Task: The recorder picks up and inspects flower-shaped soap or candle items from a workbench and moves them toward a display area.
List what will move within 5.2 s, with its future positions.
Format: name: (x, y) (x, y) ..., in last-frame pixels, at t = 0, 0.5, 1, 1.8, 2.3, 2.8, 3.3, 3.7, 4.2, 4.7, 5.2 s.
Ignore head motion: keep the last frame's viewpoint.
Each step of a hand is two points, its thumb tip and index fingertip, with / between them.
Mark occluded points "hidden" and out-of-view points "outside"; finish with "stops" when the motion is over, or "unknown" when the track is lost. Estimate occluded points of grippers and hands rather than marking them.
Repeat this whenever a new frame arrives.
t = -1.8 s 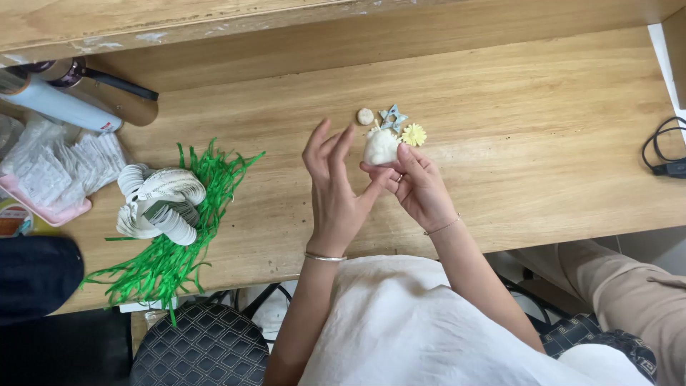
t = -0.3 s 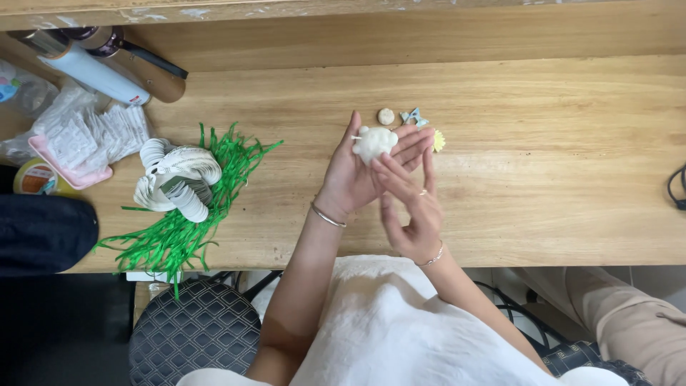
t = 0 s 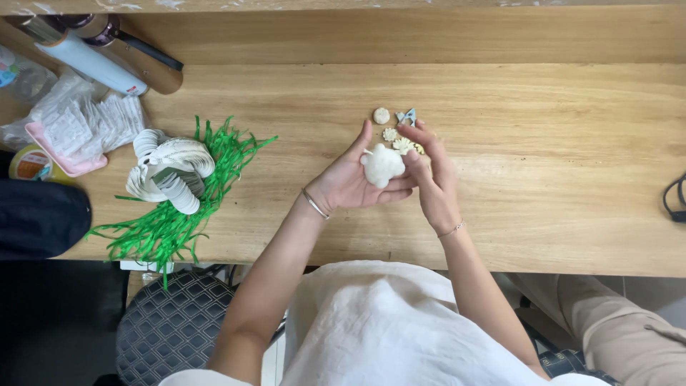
white animal-shaped candle: (383, 165) (380, 179) (297, 228) outside outside outside outside outside outside outside outside
left hand: (365, 121)/(420, 156) (338, 152)/(372, 146) (318, 254)/(254, 230) outside outside outside outside outside outside outside outside
right hand: (410, 153)/(402, 133) (390, 180)/(380, 169) (324, 202)/(293, 197) outside outside outside outside outside outside outside outside

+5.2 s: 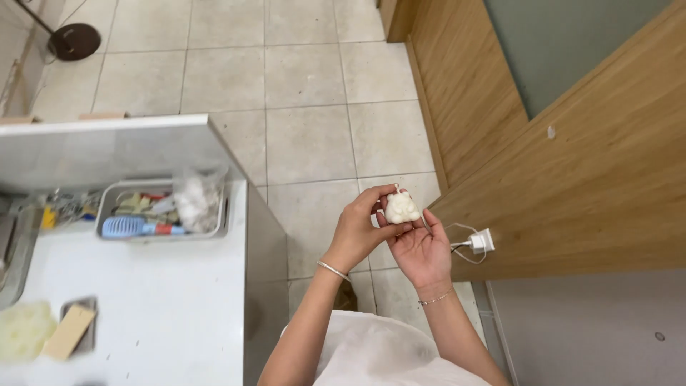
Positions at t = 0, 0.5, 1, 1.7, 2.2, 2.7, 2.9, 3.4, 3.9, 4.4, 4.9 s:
white animal-shaped candle: (401, 207) (392, 48) outside outside outside outside outside outside outside outside hidden
left hand: (405, 227)/(395, 189) (394, 55)/(385, 28) outside outside outside outside outside outside outside outside outside
right hand: (425, 210)/(401, 193) (412, 53)/(393, 42) outside outside outside outside outside outside outside outside outside

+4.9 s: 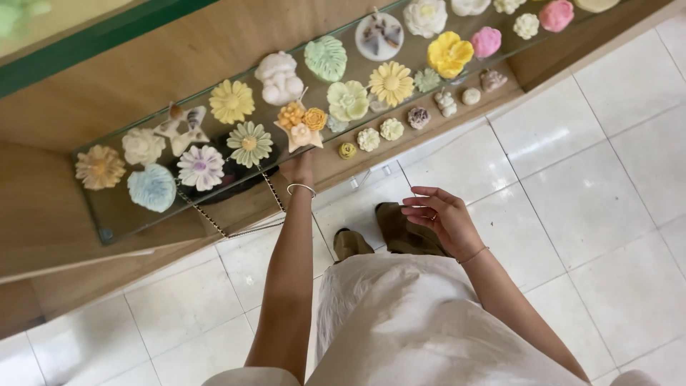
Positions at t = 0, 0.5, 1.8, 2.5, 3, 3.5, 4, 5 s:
left hand: (312, 143)/(302, 146) (314, 141)/(308, 144) outside outside outside outside outside outside
right hand: (425, 198)/(413, 191) (441, 216)/(431, 210) outside outside outside outside outside outside

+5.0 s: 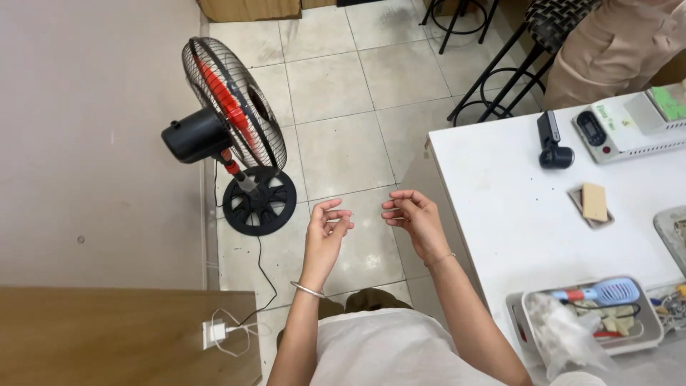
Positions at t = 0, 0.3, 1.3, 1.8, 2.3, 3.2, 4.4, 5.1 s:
left hand: (346, 218)/(339, 203) (359, 137)/(347, 123) outside outside outside outside outside outside
right hand: (400, 200)/(392, 196) (405, 129)/(398, 128) outside outside outside outside outside outside

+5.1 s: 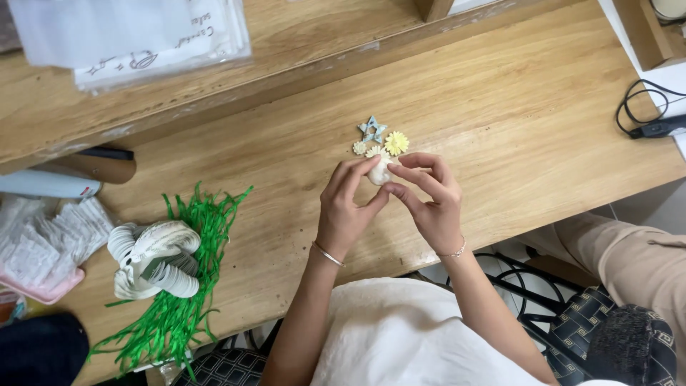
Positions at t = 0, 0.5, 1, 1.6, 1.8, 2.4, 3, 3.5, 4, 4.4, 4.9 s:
small round cream flower candle: (381, 170) (354, 194) (363, 194) (372, 200) (385, 194) (369, 204) (363, 210) (364, 208) (360, 215) (357, 216) (336, 256)
left hand: (388, 186)/(376, 157) (369, 198)/(353, 174) (373, 200)/(361, 176) (383, 208)/(371, 176) (371, 211)/(355, 172) (373, 206)/(366, 183) (368, 220)/(361, 199) (372, 212)/(364, 205) (382, 218)/(367, 196) (380, 231)/(356, 186) (363, 243)/(329, 234)
right hand: (386, 188)/(391, 165) (369, 198)/(372, 183) (376, 191)/(380, 186) (384, 193)/(389, 186) (399, 187)/(403, 181) (382, 197)/(383, 192) (374, 196)/(375, 194) (389, 186)/(377, 185) (389, 196)/(362, 190) (393, 197)/(366, 186) (354, 209)/(327, 217)

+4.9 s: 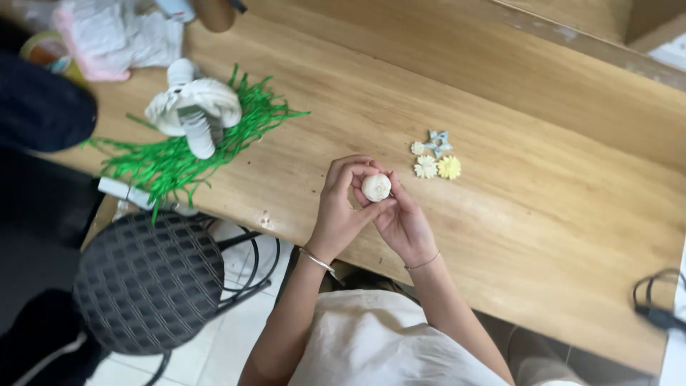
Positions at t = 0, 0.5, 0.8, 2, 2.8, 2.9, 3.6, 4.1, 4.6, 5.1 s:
small round cream flower candle: (376, 187) (252, 282) outside outside outside outside outside outside outside outside
left hand: (392, 201)/(374, 173) (271, 292)/(227, 293) outside outside outside outside outside outside outside outside
right hand: (398, 175)/(371, 167) (263, 248)/(236, 257) (149, 385)/outside outside outside outside outside outside outside outside

